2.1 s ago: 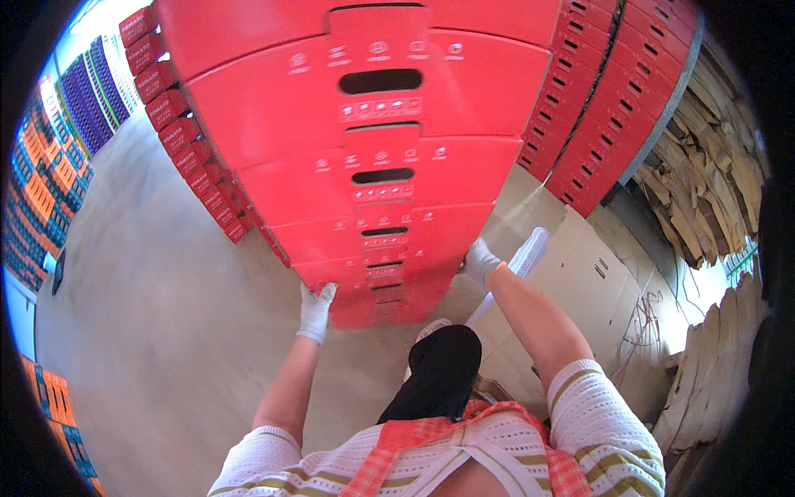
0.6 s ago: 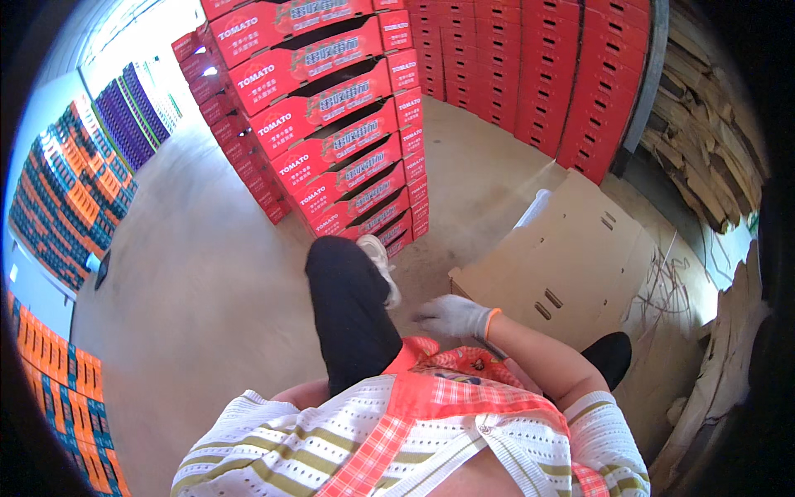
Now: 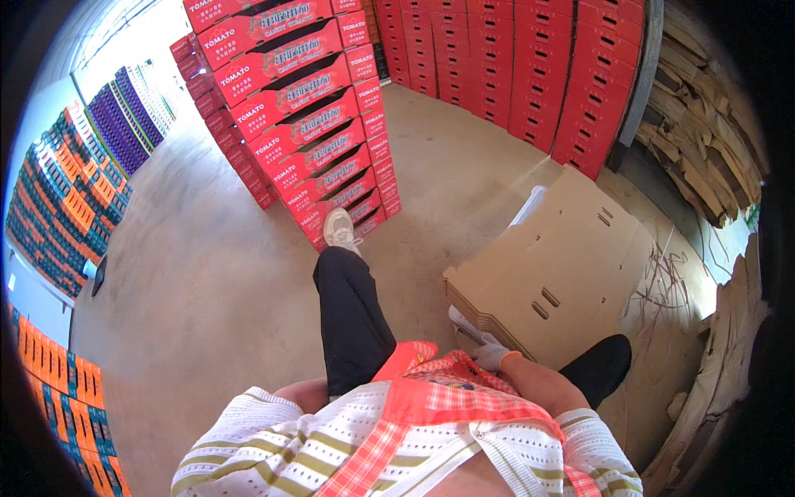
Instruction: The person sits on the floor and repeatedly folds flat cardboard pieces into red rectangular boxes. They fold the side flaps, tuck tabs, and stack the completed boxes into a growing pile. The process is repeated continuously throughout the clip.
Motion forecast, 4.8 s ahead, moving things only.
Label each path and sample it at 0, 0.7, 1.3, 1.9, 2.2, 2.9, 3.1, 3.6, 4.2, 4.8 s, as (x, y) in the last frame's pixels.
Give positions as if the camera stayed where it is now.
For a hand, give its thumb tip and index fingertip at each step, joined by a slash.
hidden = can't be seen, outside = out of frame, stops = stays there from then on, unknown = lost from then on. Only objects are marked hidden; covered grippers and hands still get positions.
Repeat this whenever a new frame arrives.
pile of flat cardboard blanks: (556, 267) (556, 267) (556, 267) (550, 295) (543, 279) (550, 297) (564, 307) (552, 307) (570, 276) (593, 230)
left hand: (371, 379)/(367, 380) (390, 389)/(386, 390) (471, 246)/(466, 233) (473, 273)/(463, 273) (462, 254)/(460, 265) (470, 264)/(475, 277) (490, 294)/(480, 293) (479, 275)/(474, 273) (484, 259)/(484, 259) (468, 300)/(487, 300)
right hand: (469, 367)/(472, 365) (487, 380)/(490, 373) (534, 354)/(530, 353) (607, 354)/(594, 353) (585, 340)/(582, 352) (591, 385)/(577, 379) (612, 386)/(598, 381) (589, 374)/(596, 383) (611, 359)/(605, 360) (598, 392)/(600, 377)

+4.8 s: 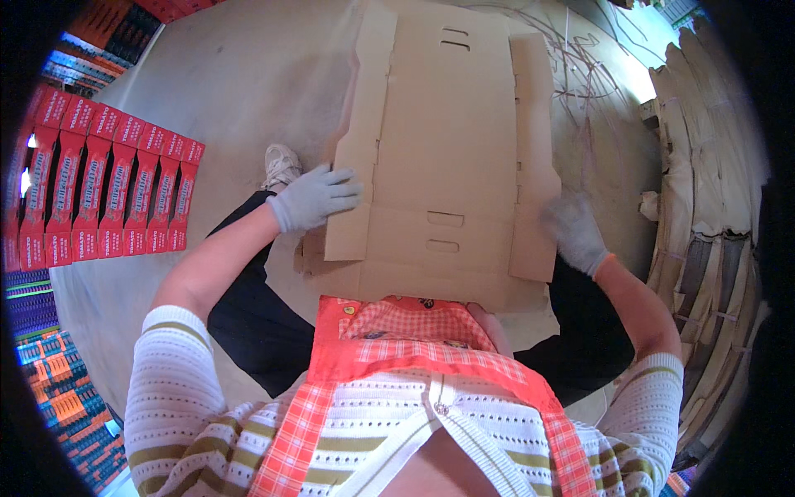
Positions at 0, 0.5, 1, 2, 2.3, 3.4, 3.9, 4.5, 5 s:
red cardboard tomato box: (441, 155) (435, 183) (439, 152) (361, 171) (376, 158) (410, 143) (503, 128) (495, 119) (399, 69)
left hand: (330, 204)/(352, 190) (376, 275)/(360, 266) (363, 201)/(342, 161) (476, 297)/(483, 208) (510, 255)/(488, 142) (338, 361)/(275, 289) (543, 300)/(579, 227) (523, 322)/(533, 220) (491, 337)/(511, 289)
right hand: (554, 227)/(549, 209) (499, 307)/(502, 283) (501, 210)/(512, 177) (518, 115)/(540, 74) (579, 151)/(588, 143) (551, 141)/(531, 132) (593, 207)/(600, 177) (443, 207)/(435, 181) (466, 129)/(465, 112)

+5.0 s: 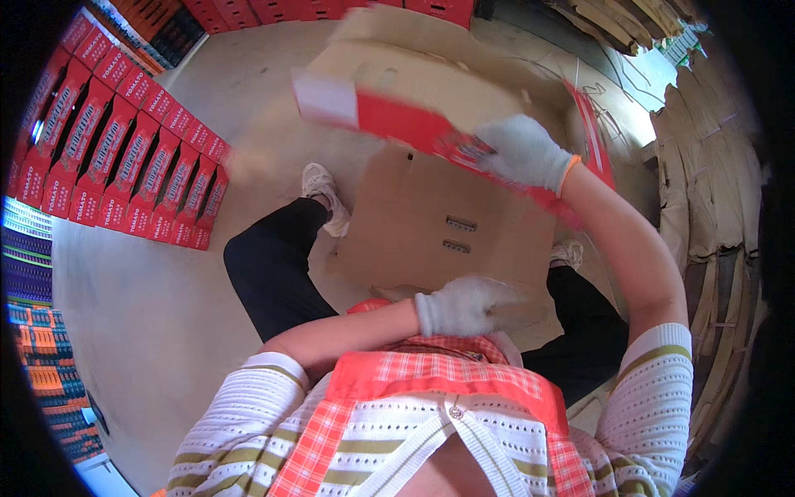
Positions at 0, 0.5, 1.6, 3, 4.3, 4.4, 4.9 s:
red cardboard tomato box: (441, 106) (463, 195) (465, 186) (425, 185) (579, 198) (575, 191) (570, 182)
left hand: (510, 331)/(526, 289) (364, 207)/(397, 204) (401, 214)/(390, 191) (523, 265)/(505, 175) (568, 329)/(616, 268) (579, 327)/(595, 240) (565, 334)/(568, 247)
right hand: (491, 159)/(491, 146) (514, 283)/(503, 267) (531, 225)/(534, 214) (530, 156)/(544, 161) (629, 226)/(628, 209) (585, 268)/(601, 244) (507, 223)/(518, 214)

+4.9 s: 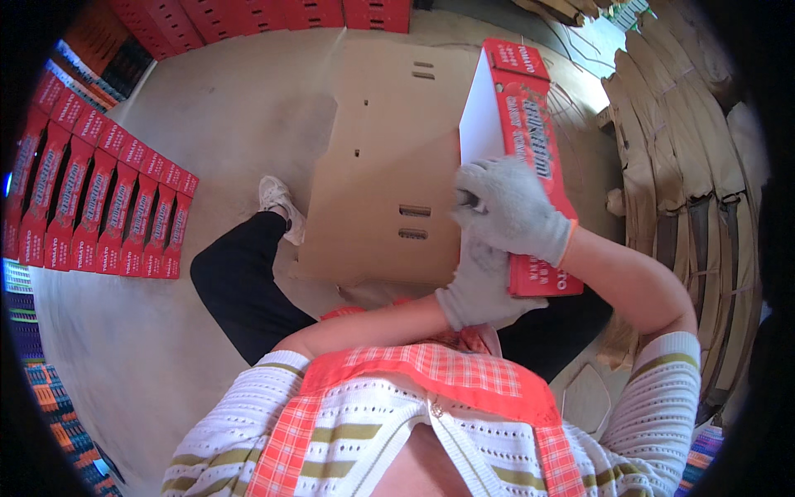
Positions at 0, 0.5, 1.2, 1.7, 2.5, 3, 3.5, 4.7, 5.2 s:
red cardboard tomato box: (515, 155) (396, 172) (226, 184) (220, 217) stops
red cardboard tomato box: hidden hidden (392, 158) (392, 158) (413, 164) (424, 172) (413, 193) (406, 161) (357, 187)
left hand: (536, 307)/(524, 220) (365, 269)/(381, 215) (217, 205)/(198, 170) (253, 167)/(234, 144) (354, 184)/(346, 168) (322, 238)/(341, 227) (373, 276)/(353, 270) (434, 254)/(441, 261) (485, 252)/(464, 158)
right hand: (453, 205)/(463, 195) (430, 279)/(436, 278) (410, 323)/(410, 320) (483, 195)/(481, 203) (471, 188)/(489, 166) (526, 213)/(517, 203) (486, 281)/(482, 264) (497, 208)/(473, 142) (504, 141)/(514, 121)

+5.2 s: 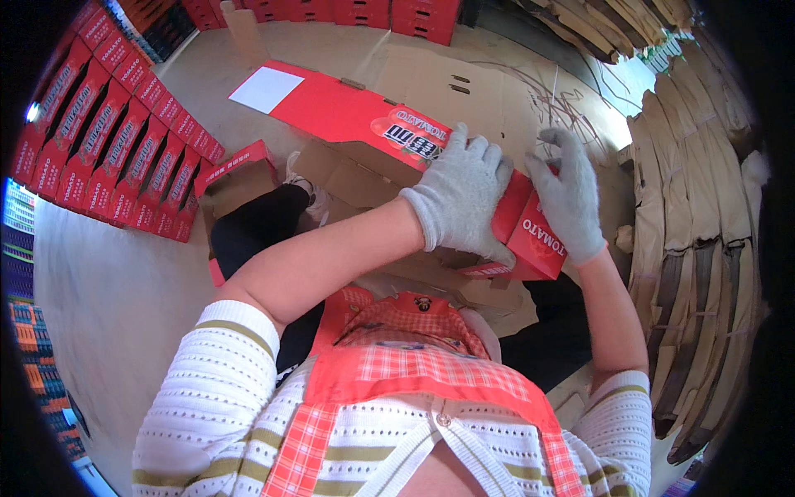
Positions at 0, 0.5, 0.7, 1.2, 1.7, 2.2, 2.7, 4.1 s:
red cardboard tomato box: (397, 168) (388, 161) (399, 166) (448, 160) (521, 154) (504, 154) (473, 149) (440, 216)
left hand: (502, 253)/(494, 163) (504, 255)/(489, 170) (521, 252)/(504, 137) (355, 330)/(353, 219) (519, 296)/(570, 239) (533, 315)/(528, 213) (508, 296)/(499, 210) (345, 311)/(367, 300)
right hand: (533, 152)/(544, 135) (518, 153)/(528, 155) (499, 144)/(503, 138) (545, 150)/(535, 142) (598, 194)/(597, 178) (491, 201)/(500, 193) (465, 110)/(469, 115) (493, 330)/(483, 302)

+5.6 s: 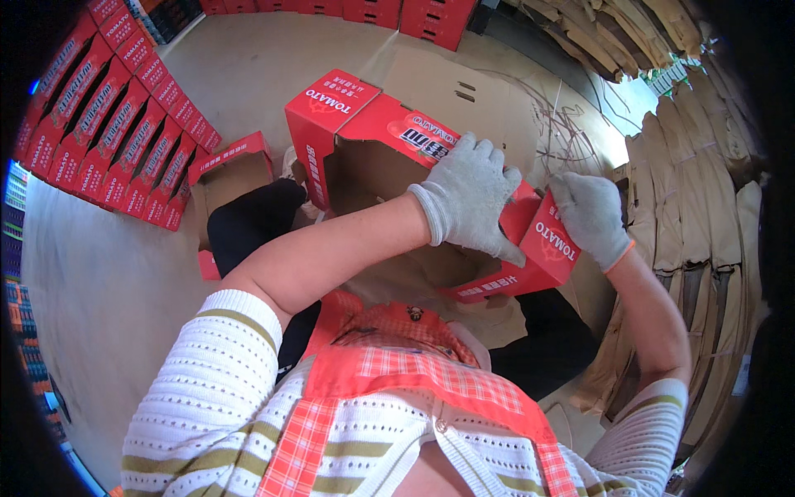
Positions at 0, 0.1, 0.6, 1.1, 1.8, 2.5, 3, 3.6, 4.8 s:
red cardboard tomato box: (232, 183) (232, 183) (232, 183) (232, 183) (232, 183) (232, 183) (234, 209) (273, 264) (259, 259)
red cardboard tomato box: (422, 180) (423, 181) (415, 198) (440, 172) (511, 184) (417, 144) (376, 116) (213, 190) (229, 189)
left hand: (512, 265)/(492, 181) (511, 267)/(493, 182) (475, 232)/(483, 144) (420, 304)/(452, 230) (536, 313)/(517, 215) (316, 210)/(307, 181) (240, 275)/(233, 267) (273, 282)/(267, 263) (268, 265)/(269, 262)
right hand: (549, 188)/(559, 194) (538, 186)/(549, 191) (474, 204)/(479, 155) (487, 244)/(485, 239) (518, 235)/(532, 226) (421, 239)/(430, 189) (403, 188)/(402, 139) (265, 228)/(246, 203) (281, 234)/(269, 223)

